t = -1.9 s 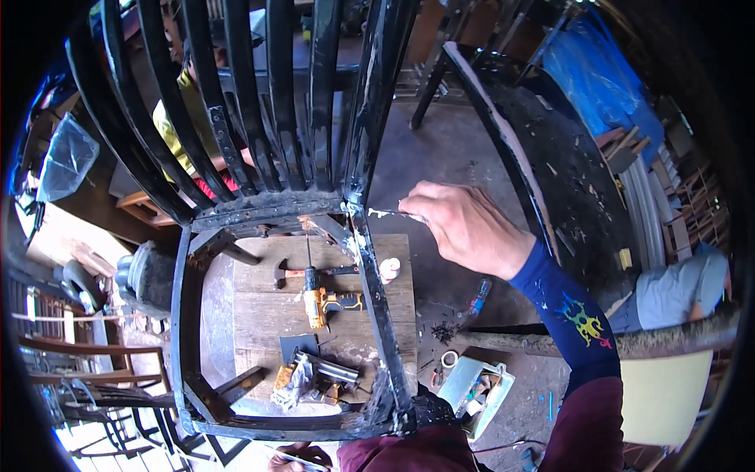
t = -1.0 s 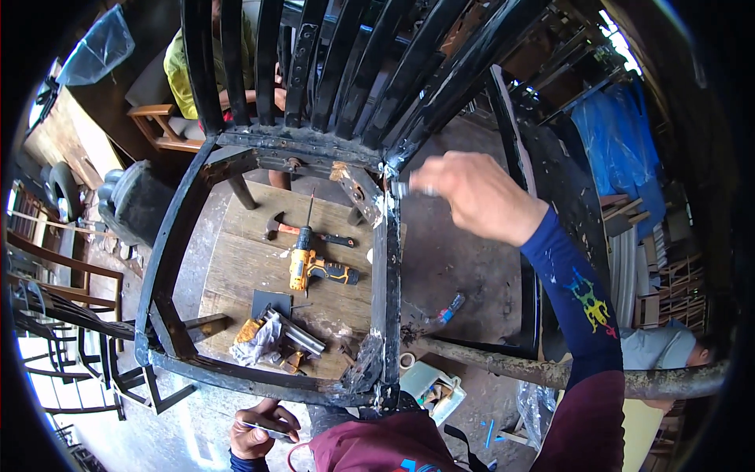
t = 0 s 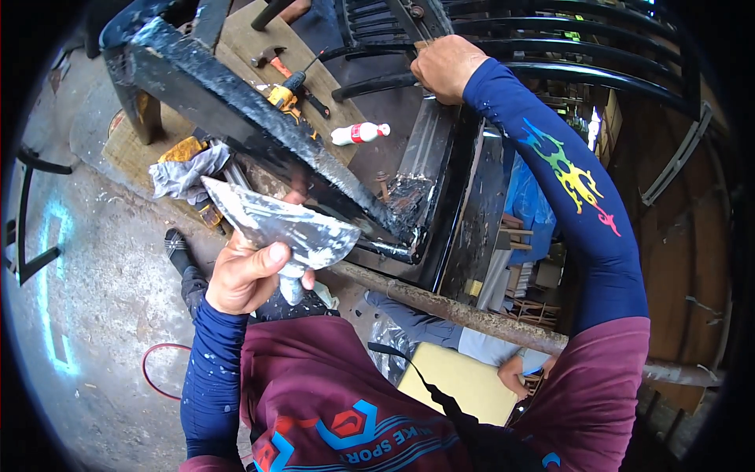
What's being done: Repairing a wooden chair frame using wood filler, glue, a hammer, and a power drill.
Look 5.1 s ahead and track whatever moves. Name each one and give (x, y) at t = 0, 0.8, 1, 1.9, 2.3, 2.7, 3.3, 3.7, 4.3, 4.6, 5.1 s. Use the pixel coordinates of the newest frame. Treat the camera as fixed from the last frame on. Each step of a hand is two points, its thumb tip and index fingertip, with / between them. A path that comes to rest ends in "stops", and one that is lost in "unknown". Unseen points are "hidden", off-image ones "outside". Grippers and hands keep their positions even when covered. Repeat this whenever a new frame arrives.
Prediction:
flat rectangular metal scraper: (487, 81) (491, 87) (487, 76) (493, 96) (463, 76) (471, 72) (482, 67) (489, 64) (476, 90) (467, 93) (474, 113)
wide putty knife with handle: (287, 234) (292, 230) (291, 234) (273, 235) (262, 247) (279, 241) (288, 231) (279, 236) (252, 242) (234, 258) (218, 279)
left hand: (274, 250)/(296, 197) (282, 246)/(299, 197) (280, 250)/(299, 197) (276, 248)/(287, 178) (266, 251)/(276, 186) (278, 255)/(292, 191) (281, 247)/(301, 199) (276, 249)/(295, 202) (260, 251)/(272, 185) (245, 270)/(250, 216) (222, 284)/(221, 237)
right hand: (438, 83)/(432, 75) (483, 103)/(483, 102) (476, 97)/(475, 94) (501, 100)/(500, 94) (480, 93)/(472, 88) (409, 74)/(410, 73) (408, 99)/(409, 100) (503, 70)/(499, 64) (486, 100)/(481, 92) (479, 105)/(473, 93) (445, 97)/(449, 104)

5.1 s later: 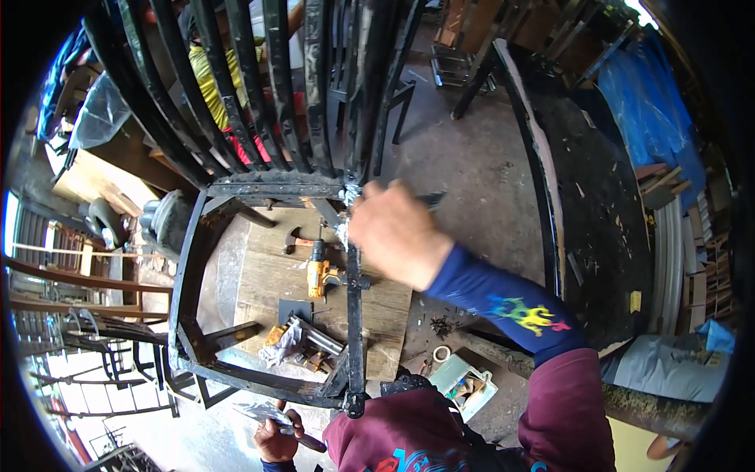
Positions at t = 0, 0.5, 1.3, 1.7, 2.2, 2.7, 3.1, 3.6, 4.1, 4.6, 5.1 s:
flat rectangular metal scraper: (422, 203) (451, 237) (373, 311) (390, 311) (377, 320) (328, 229) (327, 226) (330, 241) (350, 279) (355, 248) (373, 251)
wide putty knife with handle: (270, 418) (273, 432) (289, 460) (288, 448) (287, 433) hidden hidden hidden hidden hidden hidden
claw hammer with orange and black handle: (316, 243) (316, 243) (316, 243) (316, 243) (316, 243) (316, 243) (316, 243) (316, 243) (316, 243) (316, 243) (335, 259)
left hand: (265, 421)/(278, 396) (277, 433)/(284, 427) (288, 462)/(294, 464) (272, 431)/(281, 435) (280, 431)/(286, 438) (261, 419)/(268, 429) (231, 417)/(239, 428) (236, 433)/(245, 445) (298, 450)/(306, 457) (291, 448)/(298, 454) (288, 439)/(295, 444)
right hand: (366, 232)/(379, 231) (450, 232)/(442, 223) (379, 308)/(390, 291) (378, 325)/(391, 304) (379, 337)/(395, 322) (329, 233)/(323, 225) (332, 226)/(320, 225) (331, 249)/(331, 233) (353, 277)/(365, 252) (354, 263)/(357, 260) (349, 248)/(349, 246)

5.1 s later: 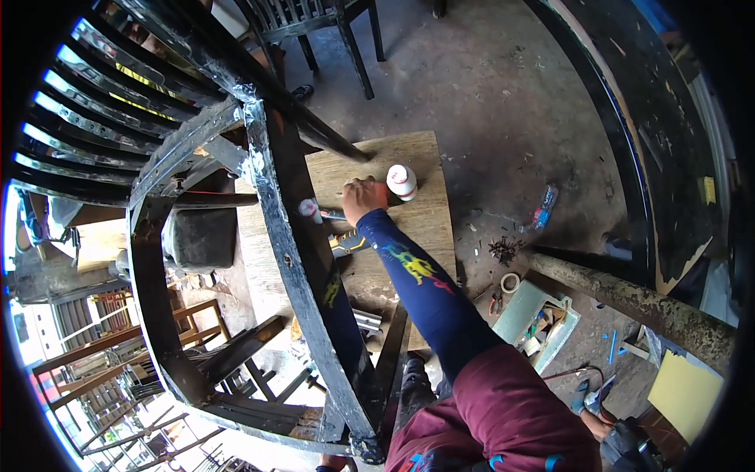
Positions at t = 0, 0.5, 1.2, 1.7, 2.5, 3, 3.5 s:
flat rectangular metal scraper: (358, 187) (375, 178) (313, 127) (264, 91) (294, 115) (497, 278) (496, 358)
wide putty knife with handle: hidden hidden (359, 416) (355, 355) (338, 358) (330, 383) (392, 401)
claw hammer with orange and black handle: (337, 214) (308, 213) stops
left hand: (358, 429)/(368, 432) (314, 425)/(323, 423) (330, 393)/(337, 382) (337, 383)/(357, 371) (342, 392)/(352, 375) (337, 393)/(345, 398) (391, 413)/(395, 414)
right hand: (349, 194)/(350, 191) (364, 196)/(350, 164) (276, 129)/(266, 109) (290, 100)/(278, 85) (305, 113)/(274, 98) (493, 271)/(503, 240) (506, 347)/(504, 340)

